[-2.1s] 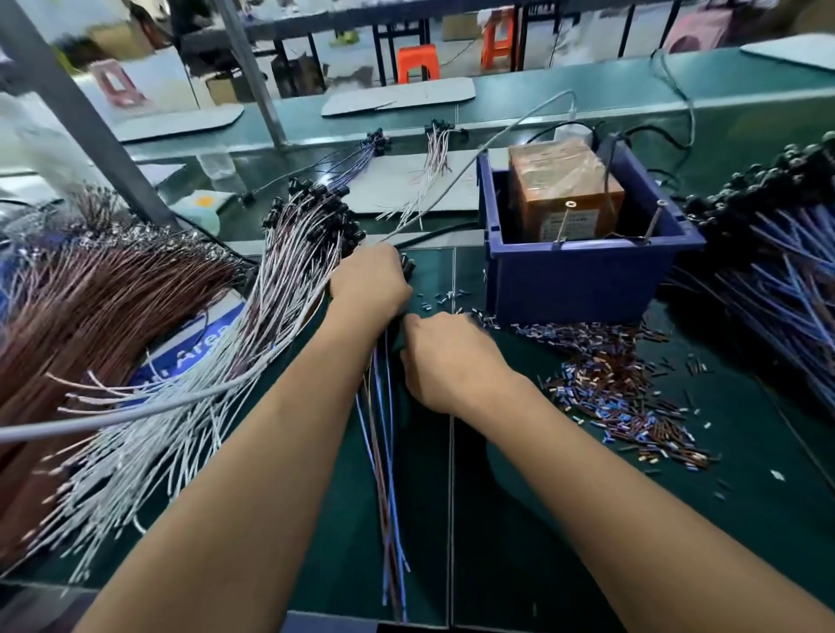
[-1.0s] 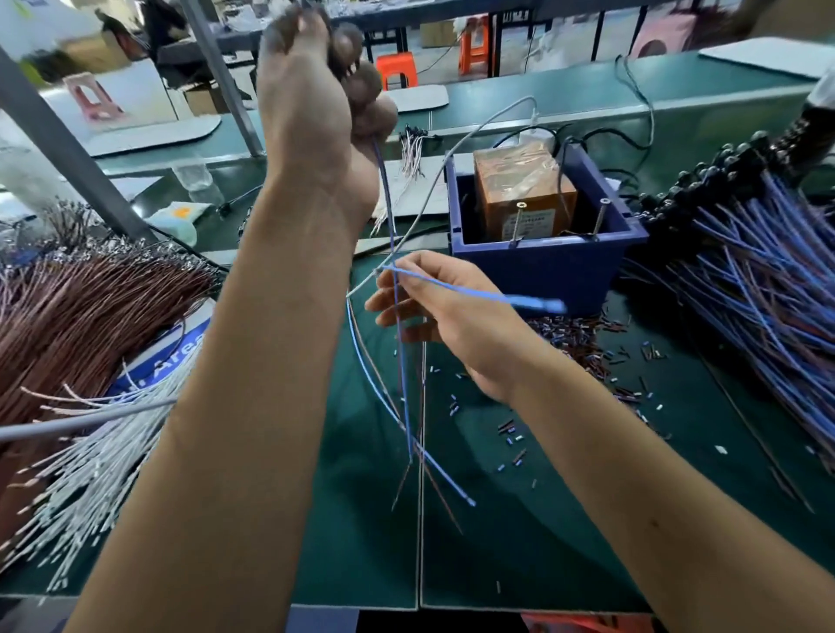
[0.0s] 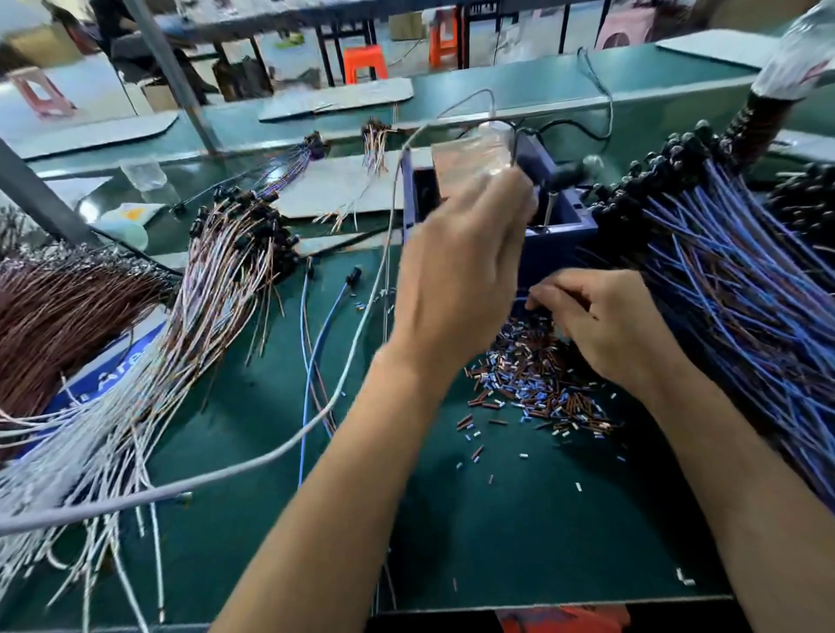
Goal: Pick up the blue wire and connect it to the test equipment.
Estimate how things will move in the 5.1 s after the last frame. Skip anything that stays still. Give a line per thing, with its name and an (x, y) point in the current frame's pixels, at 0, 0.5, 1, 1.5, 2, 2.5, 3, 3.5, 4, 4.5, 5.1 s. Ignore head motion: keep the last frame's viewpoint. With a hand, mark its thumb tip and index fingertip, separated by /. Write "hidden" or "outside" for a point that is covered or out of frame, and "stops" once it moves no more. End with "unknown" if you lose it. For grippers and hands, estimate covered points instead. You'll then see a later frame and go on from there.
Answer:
blue and brown wire with small lamp: (524, 298) (492, 295) (491, 302) (492, 310) (468, 289) (477, 294) (491, 294) (479, 357) (486, 360) (494, 358) outside
left hand: (509, 188)/(501, 217) (488, 290)/(488, 296) (502, 303)/(504, 317) (510, 315)/(505, 331) (487, 292)/(483, 313) (492, 299)/(497, 308) (503, 296)/(508, 298) (425, 255)/(433, 246) (427, 248)/(440, 252) (418, 250)/(434, 254) (832, 95)/outside
right hand: (534, 285)/(531, 307) (547, 269)/(544, 283) (560, 273)/(555, 258) (566, 278)/(557, 253) (585, 256)/(589, 261) (551, 267)/(547, 275) (531, 279)/(526, 280) (540, 269)/(537, 280) (544, 263)/(533, 277) (551, 265)/(545, 280) outside

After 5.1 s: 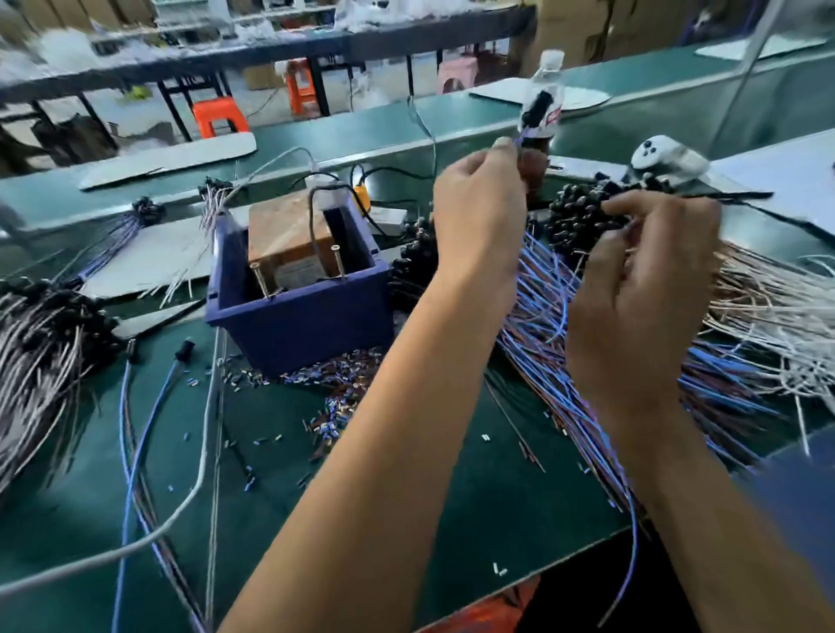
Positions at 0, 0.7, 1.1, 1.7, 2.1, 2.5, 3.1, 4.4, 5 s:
blue and brown wire with small lamp: (564, 313) (576, 364) hidden hidden hidden hidden hidden hidden hidden
blue and brown wire with small lamp: (137, 463) (137, 463) (137, 463) (154, 511) (149, 471) (116, 339) (348, 371) (285, 372) (288, 375)
left hand: (503, 155)/(542, 170) (494, 205)/(474, 225) (464, 264)/(439, 302) (130, 390)/(130, 373) (144, 331)/(151, 337) outside (347, 346)/(337, 318) (291, 327)/(301, 340) (271, 326)/(286, 337)
right hand: (612, 239)/(608, 216) (608, 313)/(612, 304) (463, 322)/(461, 315) (173, 442)/(178, 436) (150, 415)/(177, 439) (178, 369)/(163, 380) (331, 333)/(335, 357) (347, 315)/(352, 320) (338, 300)/(337, 310)

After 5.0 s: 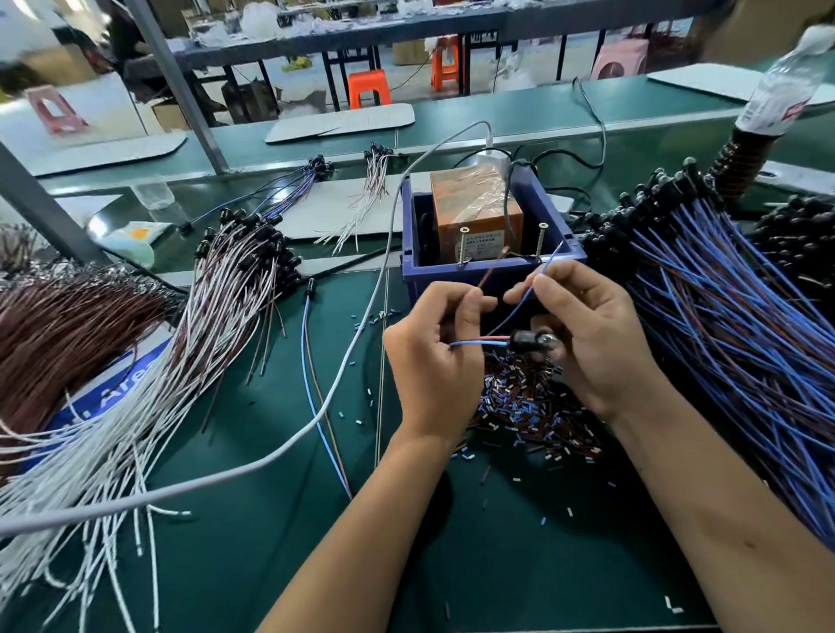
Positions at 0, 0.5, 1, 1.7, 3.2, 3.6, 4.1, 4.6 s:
blue and brown wire with small lamp: (478, 342) (497, 365) (502, 370) (523, 368) outside hidden hidden hidden
blue and brown wire with small lamp: (312, 392) (312, 392) (312, 392) (312, 392) (312, 392) (312, 392) (312, 392) (338, 459)
left hand: (466, 291)/(476, 305) (438, 293)/(451, 306) (446, 293)/(457, 310) (469, 289)/(482, 311) (813, 296)/(807, 272) (695, 279)/(726, 294) (541, 305)/(576, 307) (267, 329)/(286, 342)
right hand: (533, 279)/(532, 289) (532, 280)/(525, 293) (534, 282)/(522, 292) (551, 284)/(540, 300) outside (709, 304)/(721, 289) (558, 363)/(584, 364) (309, 372)/(302, 365)

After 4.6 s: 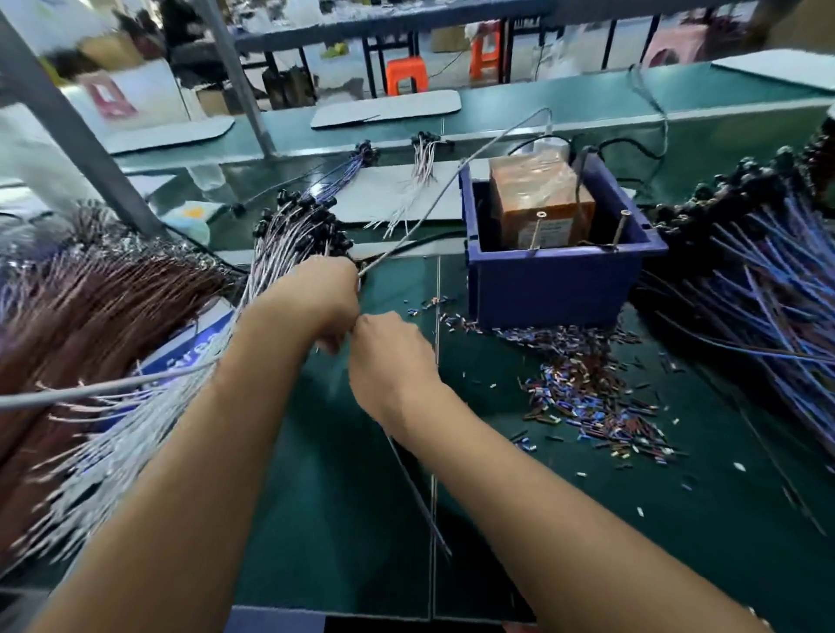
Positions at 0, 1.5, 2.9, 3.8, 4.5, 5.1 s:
blue and brown wire with small lamp: (389, 441) (592, 327) (534, 314) (575, 369) (589, 365) (640, 373)
left hand: (325, 309)/(341, 323) (599, 305)/(592, 293) (553, 309)/(561, 324) (510, 289)/(522, 260) (524, 281)/(540, 263) (577, 258)/(589, 254)
right hand: (367, 354)/(358, 346) (587, 326)/(579, 331) (665, 253)/(658, 293) (630, 266)/(603, 281) (627, 257)/(603, 270) (705, 252)/(684, 277)

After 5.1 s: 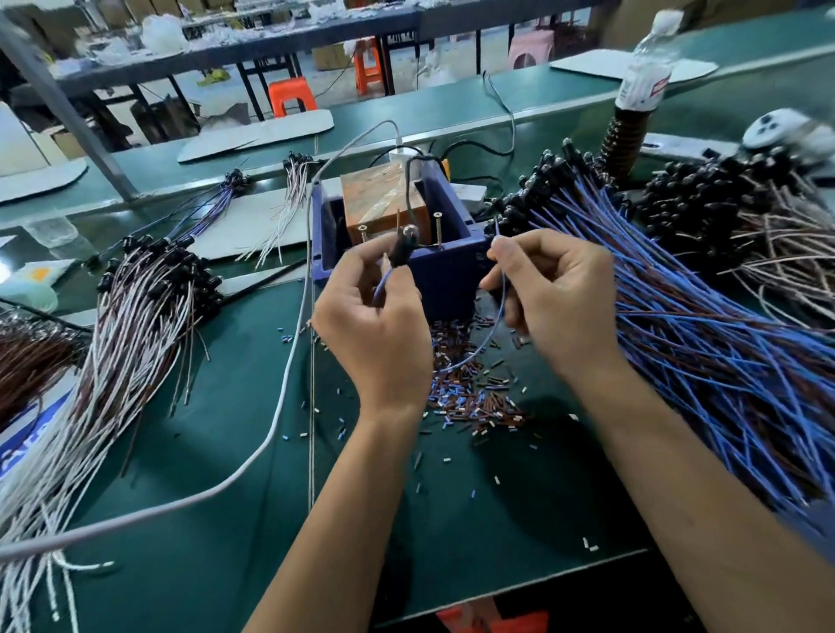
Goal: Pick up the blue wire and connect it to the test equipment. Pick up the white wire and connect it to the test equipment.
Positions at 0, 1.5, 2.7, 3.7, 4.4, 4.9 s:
bundle of blue and brown lamp wires: (659, 313) (654, 320) (635, 321) (606, 326) (482, 245) (482, 245)
bundle of white and brown lamp wires: (104, 392) (104, 392) (104, 392) (104, 392) (104, 392) outside
left hand: (391, 265)/(406, 258) (527, 307)/(507, 308) (550, 252)/(511, 249) (551, 271)/(545, 270) (349, 358)/(365, 374) (131, 303)/(125, 302)
right hand: (501, 240)/(493, 264) (577, 272)/(635, 231) (549, 300)/(617, 233) (550, 279)/(605, 221) (374, 296)/(397, 308) (155, 359)/(157, 359)

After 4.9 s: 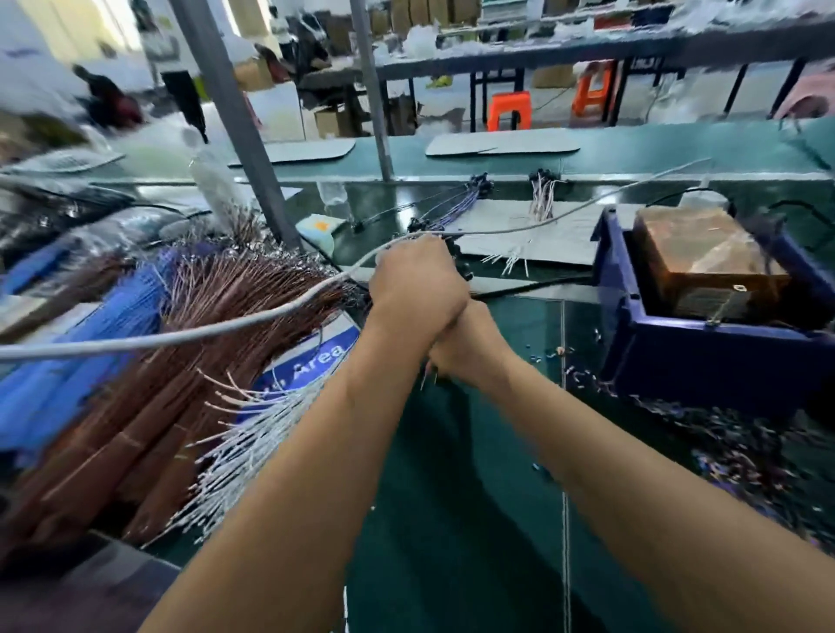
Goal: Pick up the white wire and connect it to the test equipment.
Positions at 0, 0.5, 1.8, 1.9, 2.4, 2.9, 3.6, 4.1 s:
bundle of white and brown lamp wires: (326, 378) (338, 366) (431, 376) (434, 374) (405, 400) stops
white and brown wire with small lamp: hidden hidden hidden hidden (541, 362) (670, 356) (691, 398) (769, 402)
left hand: (434, 282)/(433, 280) (431, 287)/(379, 263) (440, 293)/(443, 291) (442, 285)/(441, 277) (525, 264)/(527, 258) (559, 325)/(571, 322) (631, 295)/(666, 358) (769, 384)/(742, 402)
right hand: (428, 335)/(425, 335) (432, 315)/(445, 322) (470, 355)/(473, 354) (469, 353)/(471, 352) (555, 303)/(506, 332) (723, 366)/(713, 393) (698, 386)/(679, 417) (723, 407)/(730, 422)

